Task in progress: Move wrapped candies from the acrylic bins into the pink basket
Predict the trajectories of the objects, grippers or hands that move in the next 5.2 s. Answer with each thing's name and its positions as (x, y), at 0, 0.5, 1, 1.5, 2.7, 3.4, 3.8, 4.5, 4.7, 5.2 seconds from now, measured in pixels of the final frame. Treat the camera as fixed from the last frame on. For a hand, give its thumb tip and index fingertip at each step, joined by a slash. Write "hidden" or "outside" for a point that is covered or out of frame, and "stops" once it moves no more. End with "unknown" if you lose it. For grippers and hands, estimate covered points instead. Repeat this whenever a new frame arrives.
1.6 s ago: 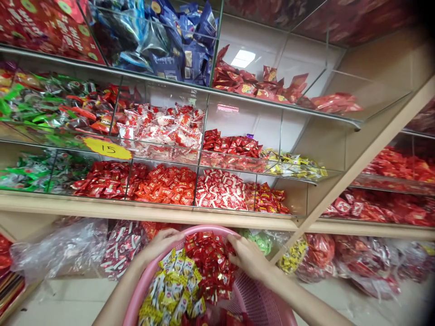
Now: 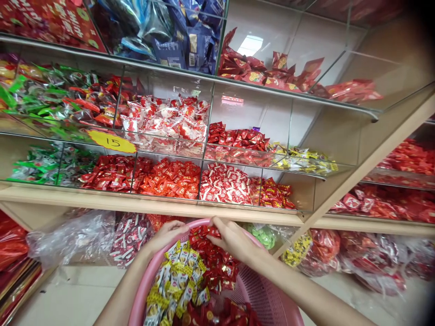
handful of red wrapped candies: (214, 233) (197, 238) (197, 240) (205, 230) (203, 233) (217, 235) (226, 222) (242, 250) (242, 253) (235, 251)
right hand: (211, 237)/(211, 229) (193, 247)/(196, 241) (195, 257)/(195, 234) (202, 224)/(202, 226) (199, 232)/(199, 234) (214, 242)/(213, 232) (227, 228)/(227, 223) (244, 255)/(240, 248) (247, 256)/(245, 253) (239, 256)/(237, 258)

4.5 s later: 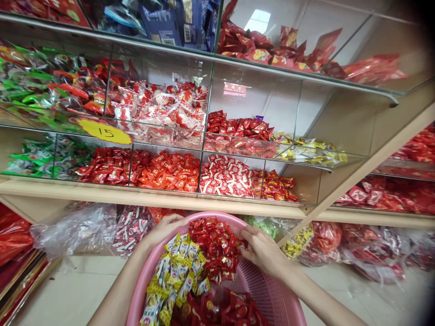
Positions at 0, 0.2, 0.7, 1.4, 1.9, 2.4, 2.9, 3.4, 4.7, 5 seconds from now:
pink plastic basket: (215, 283) (215, 282) (215, 283) (214, 279) (214, 265) (214, 262) (213, 258) stops
handful of red wrapped candies: hidden hidden hidden hidden hidden hidden hidden (234, 125) (250, 124) (258, 126)
right hand: (244, 247)/(241, 241) (248, 248)/(245, 245) (240, 248)/(237, 250) (243, 251)/(237, 244) (266, 123)/(274, 125) (238, 128)/(255, 127) unknown

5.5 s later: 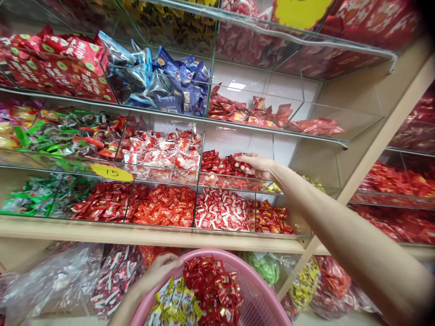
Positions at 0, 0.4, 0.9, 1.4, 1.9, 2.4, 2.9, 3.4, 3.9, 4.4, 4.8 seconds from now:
pink plastic basket: (211, 308) (210, 308) (211, 320) outside outside stops
handful of red wrapped candies: (238, 166) (231, 166) (226, 165) (237, 155) (247, 266) (237, 276) (237, 278) (238, 269) (234, 273) (229, 268) (238, 269)

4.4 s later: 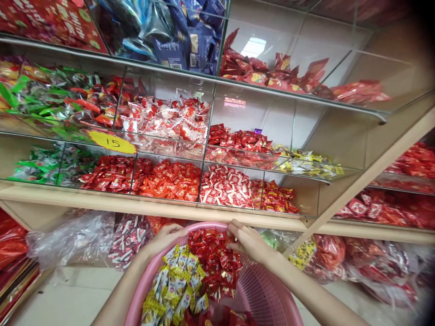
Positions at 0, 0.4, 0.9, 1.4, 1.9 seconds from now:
handful of red wrapped candies: (231, 239) (240, 240) (239, 243) (238, 244) (225, 239)
right hand: (230, 246)/(230, 236) (232, 229)/(232, 235) (237, 238)/(231, 227) (234, 238)/(230, 223) (224, 242)/(222, 233)

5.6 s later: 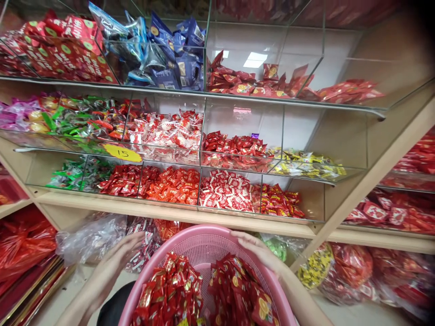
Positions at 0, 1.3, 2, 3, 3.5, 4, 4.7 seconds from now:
pink plastic basket: (207, 290) (208, 272) (209, 285) (205, 290) (208, 280) stops
red-and-white wrapped candies: hidden hidden (227, 187) (203, 257) stops
left hand: (144, 235)/(154, 229) (188, 228)/(194, 227) stops
right hand: (241, 241)/(231, 232) (240, 200)/(234, 192) (229, 192)/(229, 186) (209, 265)/(205, 252) (229, 203)/(224, 196) (226, 201)/(226, 196) (225, 197)/(231, 192)

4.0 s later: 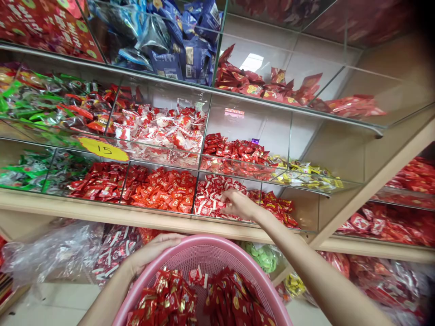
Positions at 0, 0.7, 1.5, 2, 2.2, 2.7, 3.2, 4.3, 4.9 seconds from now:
pink plastic basket: (201, 300) (202, 303) (202, 313) (202, 304) (201, 299) (202, 293) (203, 294) stops
red-and-white wrapped candies: hidden (227, 195) (205, 260) (204, 274) stops
right hand: (223, 209)/(223, 203) (222, 203)/(228, 198) (209, 266)/(208, 258) (207, 271)/(203, 247) (234, 208)/(227, 196) (238, 205)/(231, 204) (230, 196)/(227, 189) (228, 201)/(223, 197) (230, 214)/(226, 209)

